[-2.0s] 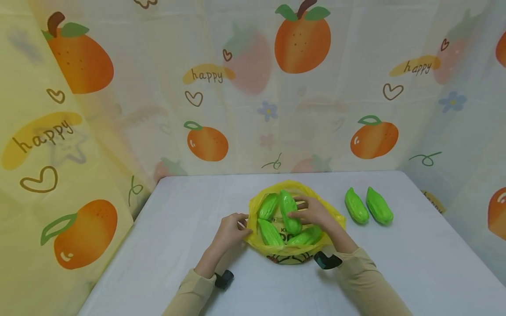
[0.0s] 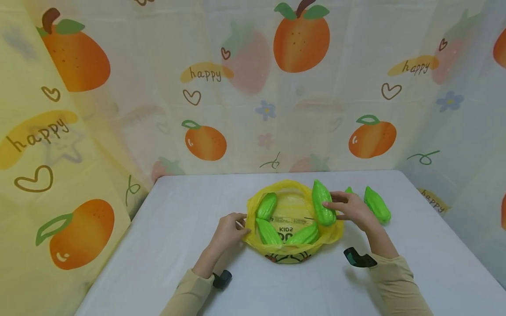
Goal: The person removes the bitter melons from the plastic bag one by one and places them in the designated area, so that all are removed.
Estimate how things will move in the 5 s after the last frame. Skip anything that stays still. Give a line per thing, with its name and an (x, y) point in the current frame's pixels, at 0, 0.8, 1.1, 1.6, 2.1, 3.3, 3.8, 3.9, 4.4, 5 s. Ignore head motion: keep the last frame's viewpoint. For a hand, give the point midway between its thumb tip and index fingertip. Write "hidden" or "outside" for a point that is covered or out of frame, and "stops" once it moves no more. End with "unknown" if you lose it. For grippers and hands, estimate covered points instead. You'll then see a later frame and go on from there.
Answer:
green bitter melon: (323, 204) (347, 200) (356, 199) (373, 200) (385, 199) (401, 201) (400, 204) stops
right hand: (320, 198) (344, 194) (355, 194) (371, 193) (383, 193) (399, 196) (398, 197) stops

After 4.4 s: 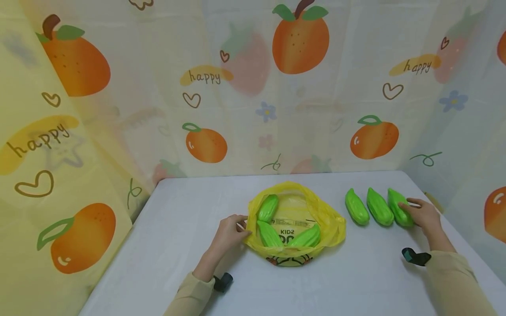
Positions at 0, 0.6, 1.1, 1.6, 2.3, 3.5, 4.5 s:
right hand: (400, 201) (402, 202) (403, 202) (408, 198) (404, 207) (398, 195) (335, 208)

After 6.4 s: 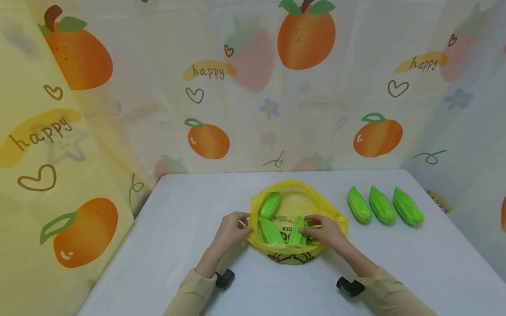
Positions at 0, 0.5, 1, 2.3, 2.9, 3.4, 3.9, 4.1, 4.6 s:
green bitter melon: (298, 233) (295, 233) (291, 233) (295, 229) (304, 223) (312, 223) (321, 224) (326, 226) (336, 227)
right hand: (297, 223) (290, 225) (284, 229) (291, 222) (300, 215) (308, 215) (318, 217) (322, 218) (331, 220)

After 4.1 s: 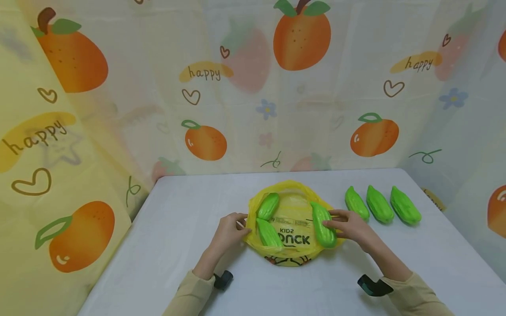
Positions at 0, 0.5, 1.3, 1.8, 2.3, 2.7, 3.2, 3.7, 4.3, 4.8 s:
green bitter melon: (323, 226) (334, 227) (350, 232) (359, 237) (368, 243) (373, 245) (374, 245) (373, 245) (366, 246) (365, 246)
right hand: (320, 218) (329, 220) (347, 224) (356, 229) (364, 233) (369, 235) (369, 235) (368, 234) (364, 235) (363, 237)

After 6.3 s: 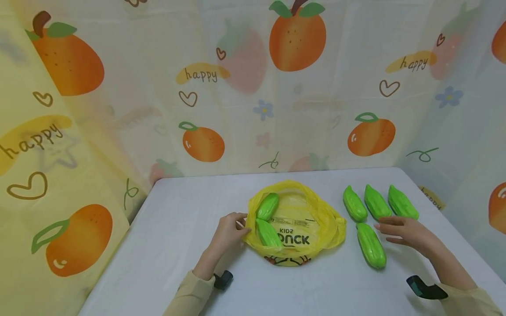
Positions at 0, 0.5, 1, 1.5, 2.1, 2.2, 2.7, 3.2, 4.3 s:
right hand: (372, 221) (345, 206) (313, 206) (285, 213) (268, 225) (267, 226) (264, 232) (264, 233) (263, 236)

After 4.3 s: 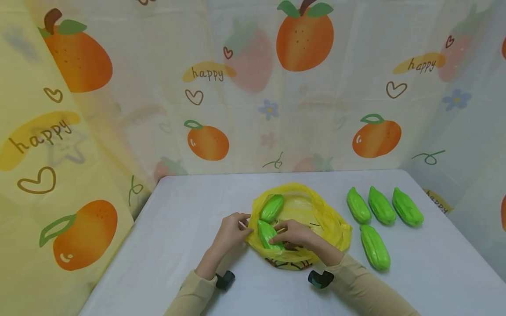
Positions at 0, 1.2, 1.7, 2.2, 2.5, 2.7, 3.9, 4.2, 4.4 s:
green bitter melon: (270, 236) (291, 226) (301, 223) (314, 220) (322, 220) (328, 220) (363, 220) (374, 224) (378, 225)
right hand: (266, 235) (284, 219) (294, 216) (309, 214) (316, 214) (321, 213) (358, 213) (367, 215) (373, 217)

